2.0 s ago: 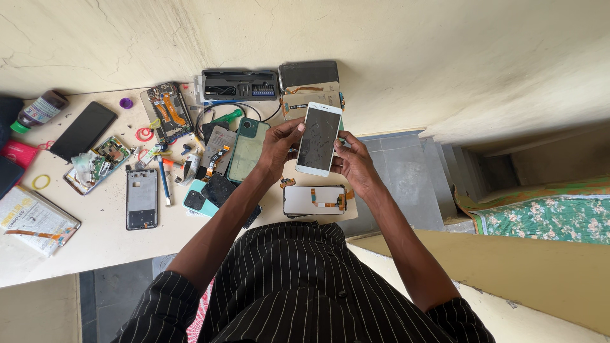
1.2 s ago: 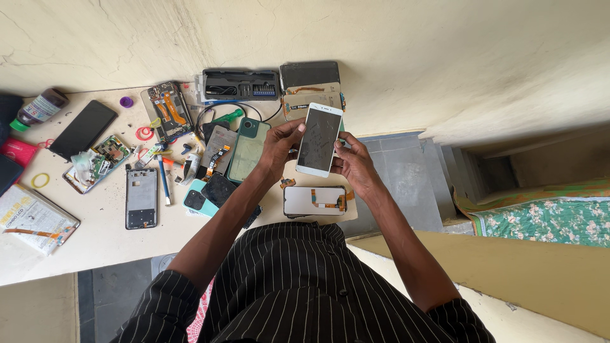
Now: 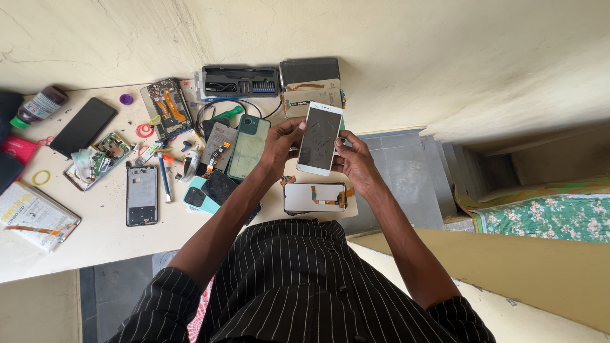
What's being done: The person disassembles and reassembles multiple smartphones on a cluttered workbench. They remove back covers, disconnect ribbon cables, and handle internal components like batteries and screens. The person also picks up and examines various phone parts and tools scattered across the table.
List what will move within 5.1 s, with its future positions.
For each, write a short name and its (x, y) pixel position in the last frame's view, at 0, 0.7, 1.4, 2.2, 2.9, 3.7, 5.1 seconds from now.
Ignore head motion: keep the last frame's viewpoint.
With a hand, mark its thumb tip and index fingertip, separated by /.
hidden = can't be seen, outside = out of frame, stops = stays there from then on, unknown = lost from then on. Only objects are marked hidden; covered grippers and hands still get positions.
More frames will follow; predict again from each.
white-framed phone screen: (320, 138) (321, 142) (333, 147) (341, 150) (335, 157) (311, 196) (308, 189)
stack of tan-backed display panels: (311, 99) (311, 99) (311, 99) (311, 99) (311, 99) (311, 99) (297, 93)
left hand: (306, 125)/(311, 125) (304, 130)/(306, 136) (317, 135)/(324, 135) (298, 131)/(305, 130) (311, 136)/(312, 133) (285, 136)/(286, 132) (283, 112)/(275, 103)
right hand: (336, 142)/(331, 136) (334, 141)/(329, 139) (328, 150)/(330, 137) (361, 142)/(327, 137) (353, 148)/(321, 145) (306, 210)/(303, 171) (310, 123)/(309, 89)

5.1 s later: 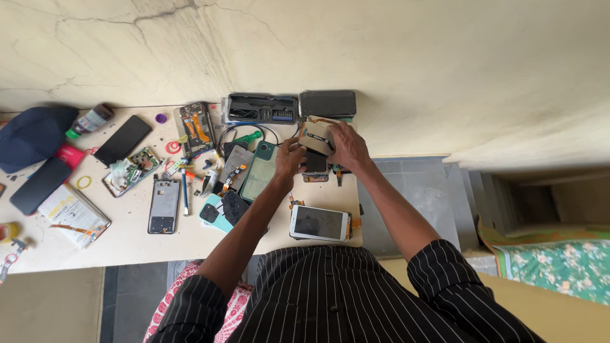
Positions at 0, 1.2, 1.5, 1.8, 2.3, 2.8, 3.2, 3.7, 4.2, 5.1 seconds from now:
stack of tan-backed display panels: (317, 138) (305, 162) (309, 163) (308, 175) (331, 182) (332, 182) (327, 173) (311, 174) (289, 174) (168, 210)
black display panel with long orange ribbon: (324, 121) (338, 130) (335, 142) (343, 151) (340, 179) (340, 177) (330, 163) (326, 158) (321, 154) (223, 217)
left hand: (304, 150)/(298, 140) (284, 146)/(313, 153) (292, 143)/(315, 150) (291, 148)/(317, 158) (325, 158)/(357, 173) (326, 157)/(359, 170) (328, 160)/(318, 143) (326, 170)/(314, 149) (297, 161)/(296, 149) (148, 187)/(183, 178)
right hand: (330, 161)/(331, 129) (350, 132)/(364, 124) (349, 146)/(352, 134) (362, 142)/(364, 127) (364, 133)/(347, 136) (368, 133)/(351, 132) (337, 171)/(338, 150) (340, 156)/(339, 144) (330, 161)/(334, 143) (224, 223)/(216, 197)

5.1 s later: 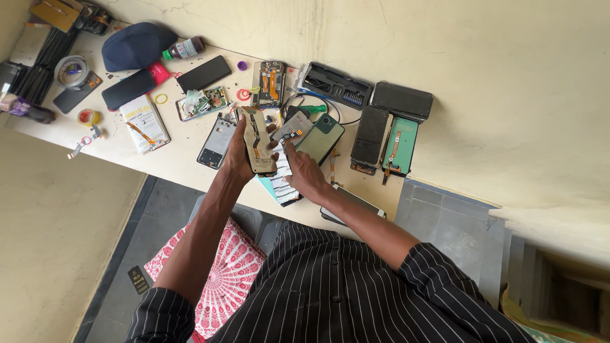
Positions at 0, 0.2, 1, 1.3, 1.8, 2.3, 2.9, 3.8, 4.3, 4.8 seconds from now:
stack of tan-backed display panels: (257, 141) (255, 146) (246, 170) (248, 179) (253, 163) (358, 168) (387, 177) (383, 161) (382, 157) (381, 156)
black display panel with long orange ribbon: (284, 173) (280, 180) (269, 175) (268, 174) (277, 178) (276, 173) stops
left hand: (240, 118)/(268, 123) (236, 122)/(263, 127) (234, 143)/(243, 150) (241, 149)/(239, 156) (249, 139)/(254, 144) (348, 139)/(373, 154) (382, 150)/(400, 163) (386, 140)/(399, 151) (374, 132)/(399, 150) (369, 126)/(399, 143)
right hand: (285, 178)/(288, 152) (281, 171)/(280, 159) (277, 181)/(281, 160) (281, 180)/(279, 158) (279, 169)/(284, 157) (369, 166)/(374, 160) (389, 185)/(411, 171) (376, 189)/(401, 164) (389, 191)/(400, 163) (406, 187)/(418, 156)

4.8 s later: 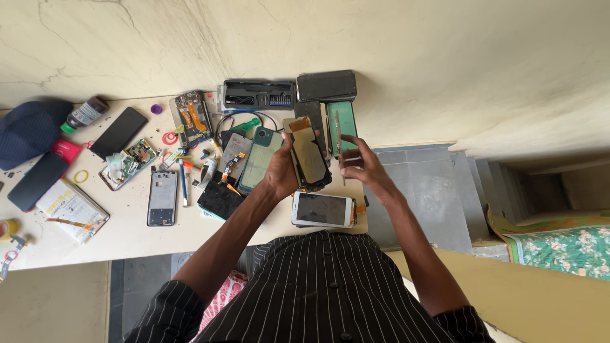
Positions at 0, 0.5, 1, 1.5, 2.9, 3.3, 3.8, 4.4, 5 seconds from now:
stack of tan-backed display panels: (307, 152) (320, 157) (311, 163) (309, 169) (322, 219) (326, 215) stops
left hand: (280, 131)/(318, 134) (298, 140)/(327, 142) (283, 146)/(318, 139) (281, 159)/(310, 148) (298, 227)/(309, 202) (325, 224)/(314, 179) (328, 154)/(302, 129) (325, 155)/(299, 127) (323, 156)/(297, 129)
right hand: (339, 174)/(341, 138) (321, 182)/(331, 146) (347, 174)/(352, 149) (327, 189)/(340, 163) (340, 238)/(329, 200) (340, 185)/(347, 164) (348, 140)/(355, 142) (342, 141)/(353, 146) (344, 144)/(352, 148)

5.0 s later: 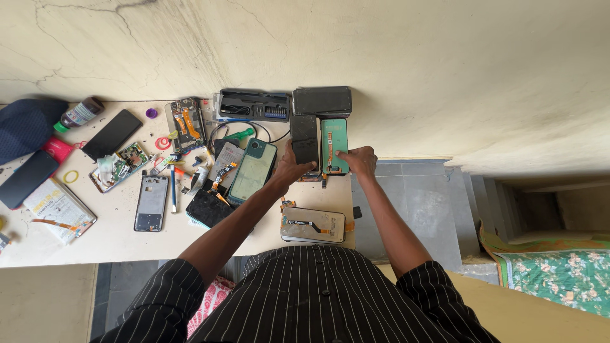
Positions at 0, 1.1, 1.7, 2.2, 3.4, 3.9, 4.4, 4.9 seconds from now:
display stack with green-backed panel: (335, 146) (337, 145) (335, 142) (303, 155) (302, 144) (310, 62) (302, 57) (301, 148)
tan-backed display with wide orange connector: hidden hidden hidden (338, 150) (323, 141) (335, 60) (328, 56) (324, 144)
left hand: (315, 166)/(291, 138) (317, 167)/(292, 142) (324, 135)/(330, 141) (304, 140)/(318, 151) (314, 141)/(318, 133) (325, 62)/(335, 62) (318, 54)/(327, 61) (313, 141)/(323, 143)
right hand: (336, 155)/(345, 159) (331, 156)/(340, 159) (336, 152)/(332, 153) (337, 163)/(351, 154) (337, 137)/(334, 137) (344, 15)/(362, 38) outside (368, 108)/(355, 114)

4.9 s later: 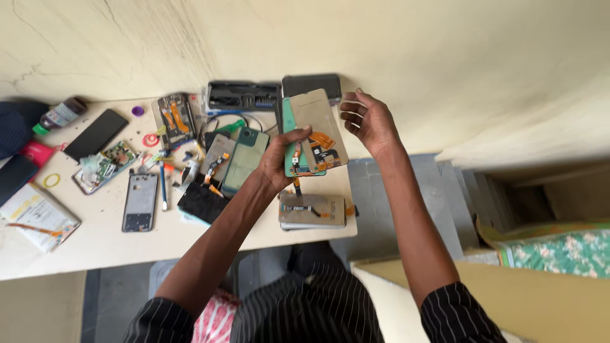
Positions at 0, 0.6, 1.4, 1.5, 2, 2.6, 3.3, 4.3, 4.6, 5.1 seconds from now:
display stack with green-backed panel: (294, 138) (300, 147) (288, 148) (293, 148) (298, 152) (291, 153) (303, 151) stops
tan-backed display with wide orange connector: (319, 131) (324, 144) (316, 143) (327, 138) (332, 143) (316, 156) (353, 143) (346, 147) (332, 154) (332, 156)
left hand: (307, 127)/(318, 130) (316, 141)/(320, 138) (285, 128)/(306, 138) (283, 126)/(307, 134) (295, 146)/(303, 144) (303, 152)/(307, 148) (311, 153)/(311, 143) (299, 149)/(312, 148) (309, 156)/(306, 143) (293, 140)/(316, 147)
right hand: (363, 87)/(349, 96) (338, 122)/(324, 120) (329, 144)/(325, 137) (338, 141)/(334, 132) (342, 147)/(338, 139) (326, 158)/(330, 148) (357, 150)/(350, 140) (357, 150)/(350, 138) (346, 150)/(340, 139) (344, 156)/(340, 142)

